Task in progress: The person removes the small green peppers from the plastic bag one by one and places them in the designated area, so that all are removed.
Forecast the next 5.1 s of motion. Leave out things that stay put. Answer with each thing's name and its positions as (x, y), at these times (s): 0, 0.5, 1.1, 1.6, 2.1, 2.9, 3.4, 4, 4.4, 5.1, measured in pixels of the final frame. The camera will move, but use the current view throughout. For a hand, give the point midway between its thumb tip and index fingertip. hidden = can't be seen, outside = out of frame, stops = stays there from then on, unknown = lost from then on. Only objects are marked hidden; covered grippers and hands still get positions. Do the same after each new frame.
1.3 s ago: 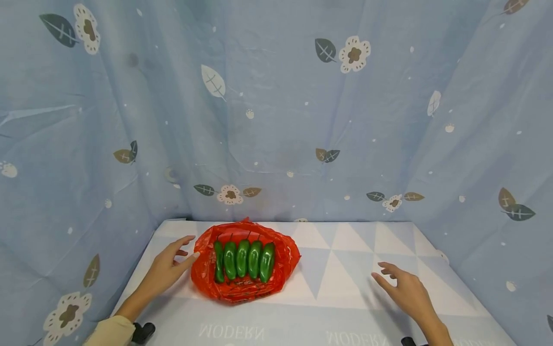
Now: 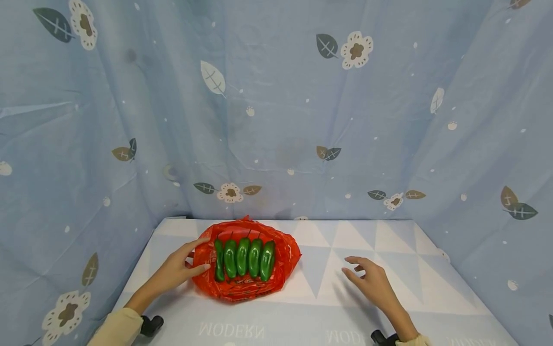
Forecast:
right hand: (342, 266) (326, 262) (304, 258) (281, 255) (266, 252) (260, 249) (265, 252) (260, 252) (260, 251) (258, 248)

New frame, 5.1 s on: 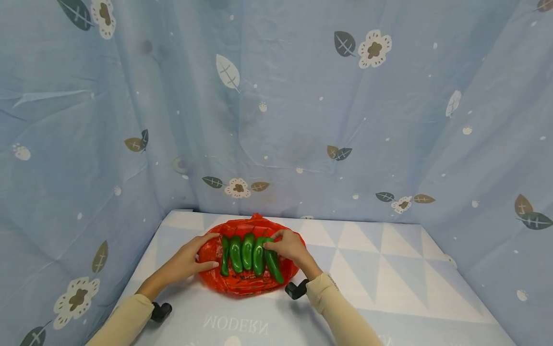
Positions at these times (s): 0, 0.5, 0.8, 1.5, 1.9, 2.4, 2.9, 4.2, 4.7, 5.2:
small green pepper: (272, 261) (271, 262) (272, 260) (279, 255) (289, 252) (304, 248) (317, 246) (336, 252) stops
right hand: (264, 245) (262, 243) (264, 242) (274, 236) (285, 233) (302, 229) (314, 227) (335, 233) (335, 235) (330, 237)

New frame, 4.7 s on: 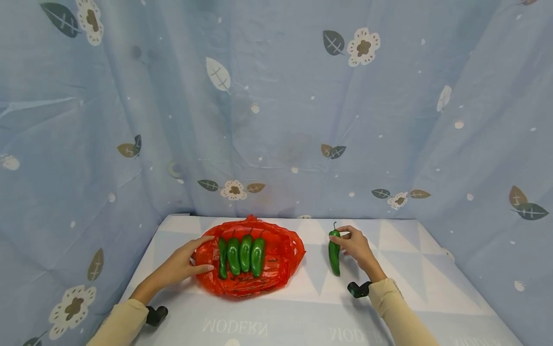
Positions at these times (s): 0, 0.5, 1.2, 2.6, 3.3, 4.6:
small green pepper: (334, 252) (332, 254) (332, 255) (319, 254) stops
right hand: (332, 234) (327, 236) (329, 238) (326, 240) (321, 241) (306, 227)

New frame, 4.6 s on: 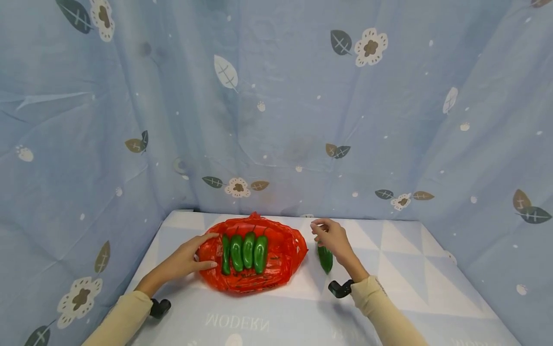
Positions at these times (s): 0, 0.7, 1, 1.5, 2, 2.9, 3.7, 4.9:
right hand: (309, 226) (286, 231) (279, 234) (269, 236) (262, 239) (259, 240) (255, 244) (249, 240)

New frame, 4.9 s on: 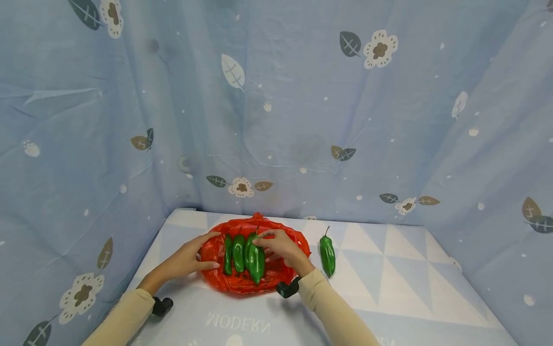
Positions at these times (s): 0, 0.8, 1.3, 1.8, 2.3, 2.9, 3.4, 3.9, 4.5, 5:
small green pepper: (257, 260) (272, 266) (287, 260) (301, 256) (308, 255) (314, 255) (323, 255) (332, 255) (343, 254) (349, 256)
right hand: (252, 241) (264, 247) (280, 240) (296, 235) (304, 236) (309, 236) (319, 234) (329, 234) (339, 234) (346, 236)

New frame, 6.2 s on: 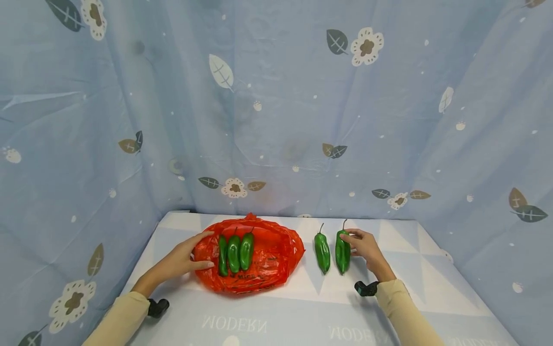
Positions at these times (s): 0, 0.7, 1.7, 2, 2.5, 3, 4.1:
right hand: (341, 233) (341, 236) (340, 238) (339, 237) (346, 233) (344, 229) (315, 229)

